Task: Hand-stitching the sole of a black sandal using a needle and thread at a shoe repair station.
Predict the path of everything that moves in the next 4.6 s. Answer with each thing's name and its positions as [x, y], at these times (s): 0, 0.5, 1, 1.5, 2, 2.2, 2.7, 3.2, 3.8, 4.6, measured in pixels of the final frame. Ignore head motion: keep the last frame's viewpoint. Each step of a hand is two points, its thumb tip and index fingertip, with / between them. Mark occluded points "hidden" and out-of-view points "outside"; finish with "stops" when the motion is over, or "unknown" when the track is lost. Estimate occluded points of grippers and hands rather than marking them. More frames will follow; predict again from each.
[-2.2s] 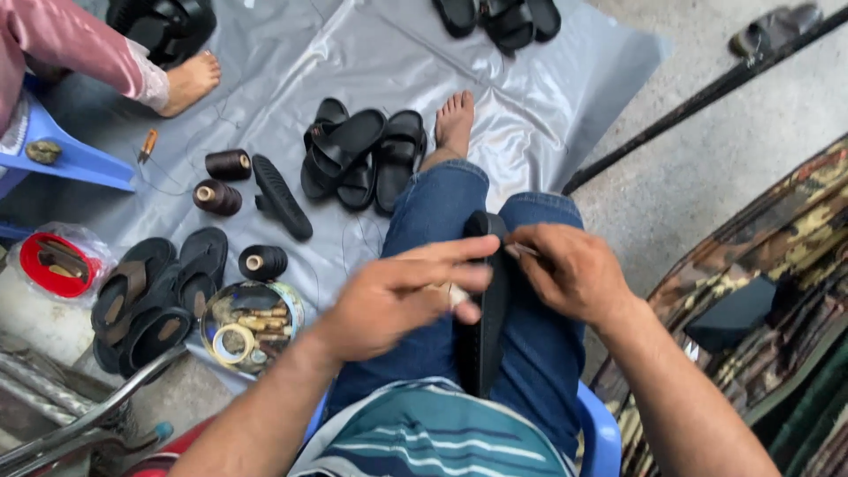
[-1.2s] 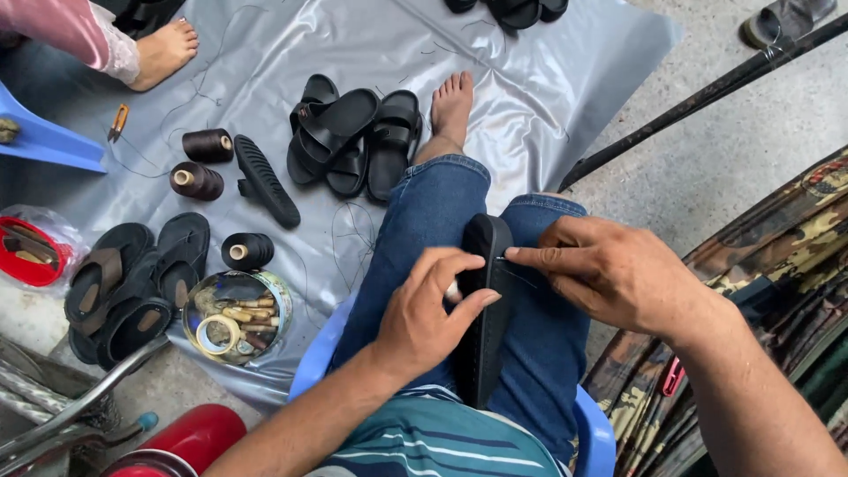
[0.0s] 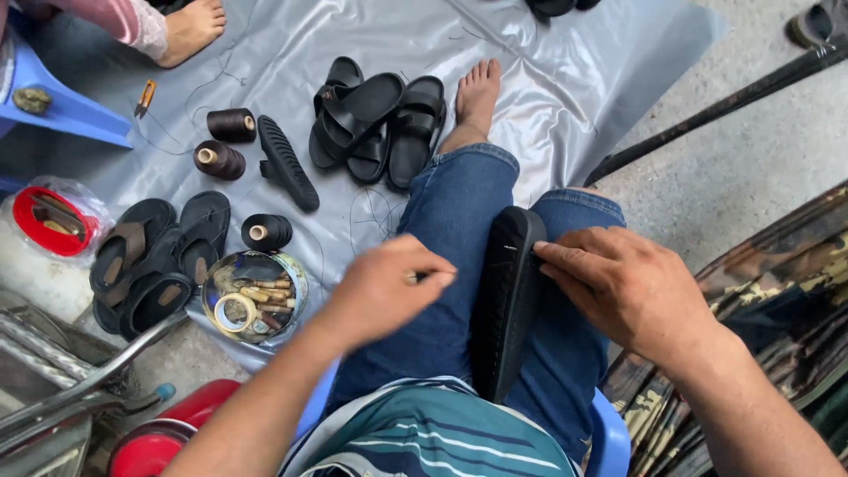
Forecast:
stitching awl needle: [527, 250] [527, 254] [539, 254] [552, 254] [552, 271] [554, 265] [558, 249] [551, 251] [530, 264] [528, 266]
left hand: [454, 283]/[461, 278] [497, 267]/[522, 230] [544, 285]/[552, 234] [523, 253]/[530, 246] [520, 293]/[525, 287] [518, 293]/[524, 285] [478, 279]/[487, 273] [496, 276]/[509, 243] [448, 243]/[458, 209] [505, 288]/[514, 228]
right hand: [547, 274]/[536, 249] [549, 276]/[533, 246] [634, 294]/[587, 238] [542, 254]/[531, 251] [544, 289]/[557, 293] [622, 286]/[600, 280] [550, 253]/[543, 240] [542, 248]/[536, 236] [574, 292]/[536, 260] [558, 284]/[528, 260]

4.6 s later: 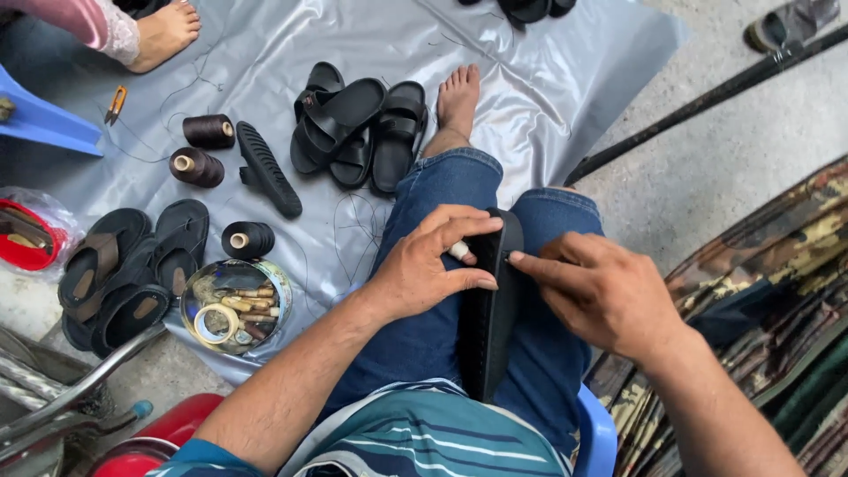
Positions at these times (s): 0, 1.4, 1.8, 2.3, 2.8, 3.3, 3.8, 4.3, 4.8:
stitching awl needle: [514, 261] [524, 256] [539, 261] [558, 267] [547, 259] [601, 316] [596, 248] hidden hidden
left hand: [492, 284]/[498, 223] [485, 270]/[513, 239] [515, 288]/[530, 234] [523, 251]/[527, 244] [476, 268]/[485, 246] [490, 295]/[498, 239] [471, 260]/[488, 238] [347, 214]/[345, 206] [530, 285]/[533, 276]
right hand: [543, 277]/[514, 255] [541, 277]/[519, 254] [617, 311]/[574, 264] [547, 273]/[546, 259] [535, 271]/[537, 261] [595, 302]/[587, 305] [570, 252]/[573, 262] [685, 350]/[693, 344] [679, 359]/[692, 360]

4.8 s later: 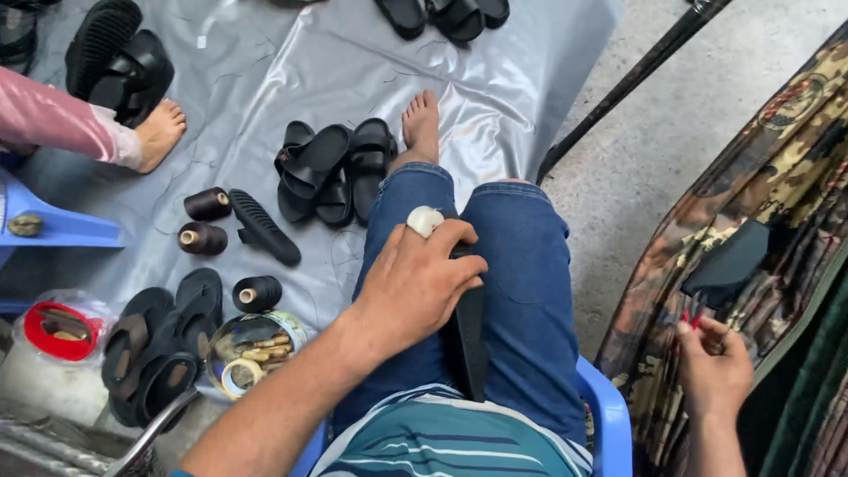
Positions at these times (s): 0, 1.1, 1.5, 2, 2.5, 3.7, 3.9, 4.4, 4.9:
black slide sandal: [464, 318] [448, 307] [457, 306] [480, 304] [491, 304] outside stops
black slide sandal: [264, 227] [264, 227] [264, 227] [264, 227] [264, 227] [252, 214] [261, 226] [256, 174] [425, 320]
stitching awl needle: hidden [502, 267] [540, 270] [566, 267] [596, 244] outside hidden hidden hidden
red thread snips: [690, 322] [469, 260] [502, 256] [530, 251] [554, 228] outside [629, 135] hidden hidden
left hand: [477, 277]/[479, 268] [426, 243]/[431, 242] [415, 241]/[383, 198] [472, 254]/[479, 245] [484, 247]/[491, 239] [276, 233]/[273, 229] [272, 236]/[255, 260] [278, 220]/[261, 222] [357, 357]/[366, 315]
right hand: [686, 326]/[700, 324] [454, 269]/[454, 247] [494, 270]/[498, 239] [523, 272]/[527, 247] [544, 241]/[544, 225] [528, 3]/outside [530, 121]/[541, 120] [483, 151]/[487, 146] [623, 306]/[633, 266]

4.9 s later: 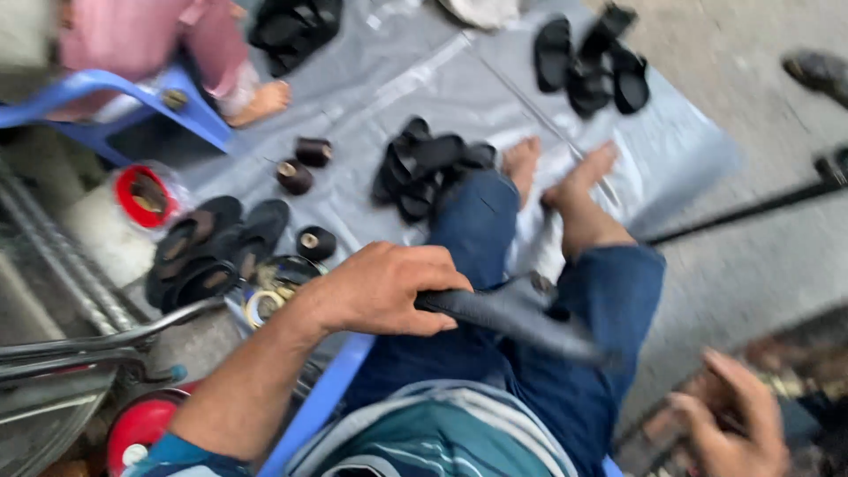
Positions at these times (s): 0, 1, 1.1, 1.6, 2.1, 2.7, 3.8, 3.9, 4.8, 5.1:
black slide sandal: [519, 318] [578, 302] [557, 305] [539, 289] [536, 288] [537, 289] [543, 280] [542, 278] [524, 277] [524, 277]
left hand: [445, 322]/[467, 290] [480, 286]/[490, 281] [501, 323]/[505, 302] [510, 346]/[508, 315] [513, 373]/[505, 342] [508, 366]/[514, 337] [518, 360]/[526, 335] [518, 358]/[528, 335] [493, 351]/[500, 344] [509, 367]/[519, 359]
right hand: [679, 403]/[704, 370] [584, 358]/[609, 339] [527, 355]/[570, 324] [506, 366]/[542, 310] [563, 372]/[540, 343] [557, 374]/[535, 346] [551, 363]/[537, 336] [545, 356]/[536, 336] [566, 362]/[551, 362] [562, 339]/[555, 337]

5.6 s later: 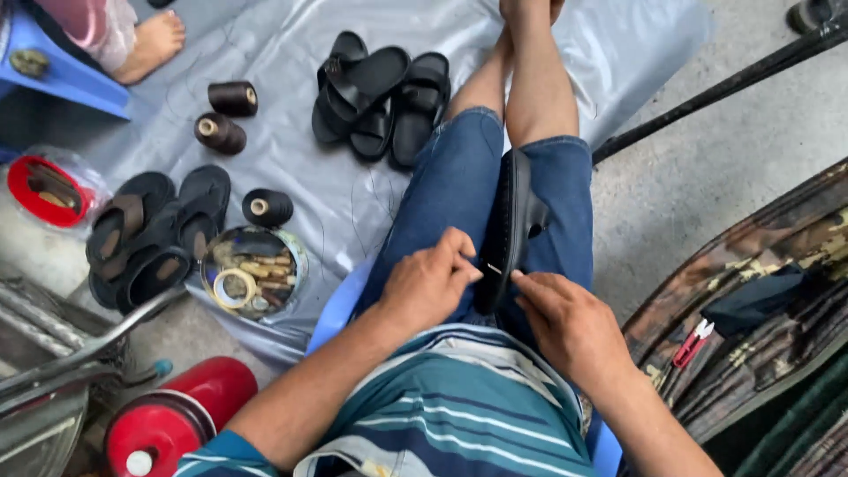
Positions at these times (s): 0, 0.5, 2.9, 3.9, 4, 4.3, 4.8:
black slide sandal: [510, 228] [516, 224] [513, 270] stops
stitching awl needle: [504, 273] hidden hidden hidden [615, 294] [608, 298] [604, 303]
length of black thread: [379, 195] [379, 195] hidden [332, 205] [331, 212] [352, 219] [287, 164]
left hand: [475, 272]/[467, 249] [478, 284]/[503, 256] [359, 261]/[368, 226] [290, 201]/[296, 198] [290, 206]/[296, 204] [330, 212]/[336, 204] [60, 56]/[53, 33]
right hand: [521, 296]/[513, 276] [553, 321]/[531, 273] [536, 5]/outside unknown

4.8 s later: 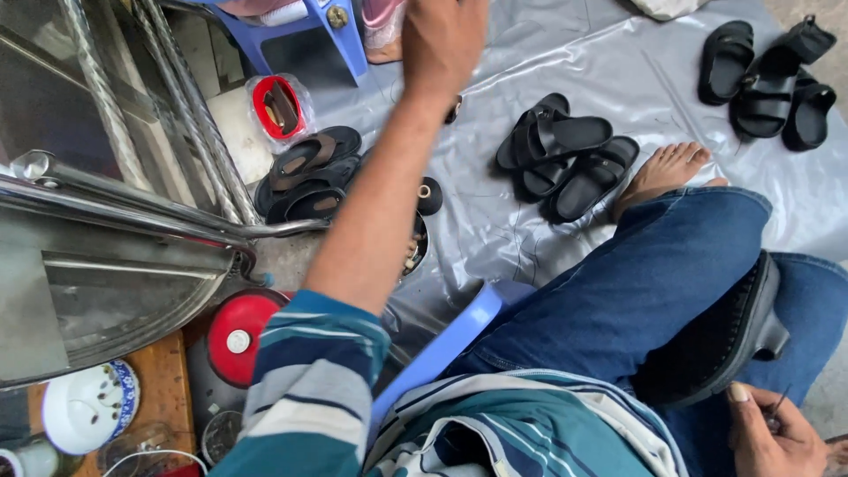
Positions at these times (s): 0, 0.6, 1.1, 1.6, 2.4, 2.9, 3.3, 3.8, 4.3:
black slide sandal: [722, 331] [722, 331] [722, 331] [726, 300] [696, 314] [713, 307] [711, 308] [726, 299] [722, 298]
stitching awl needle: [774, 416] [761, 406] [741, 406] [823, 320] outside [814, 256] [762, 298] [698, 352] [693, 352]
length of black thread: [504, 159] [266, 12] [636, 352] [752, 302] [772, 217] [779, 366] [540, 193] stops
left hand: [480, 7]/outside outside [565, 180]/[561, 156] [717, 379]/[698, 287] [652, 375]/[660, 311] [668, 380]/[680, 311] [651, 382]/[659, 343] [665, 364]/[685, 344] [665, 361]/[682, 343]
right hand: [734, 381]/[730, 394] [723, 378]/[713, 382] [708, 378]/[701, 371] [787, 307]/[780, 306] [823, 203]/[825, 212] outside [708, 388]/[696, 383] [725, 382]/[700, 348] [728, 387]/[698, 350]

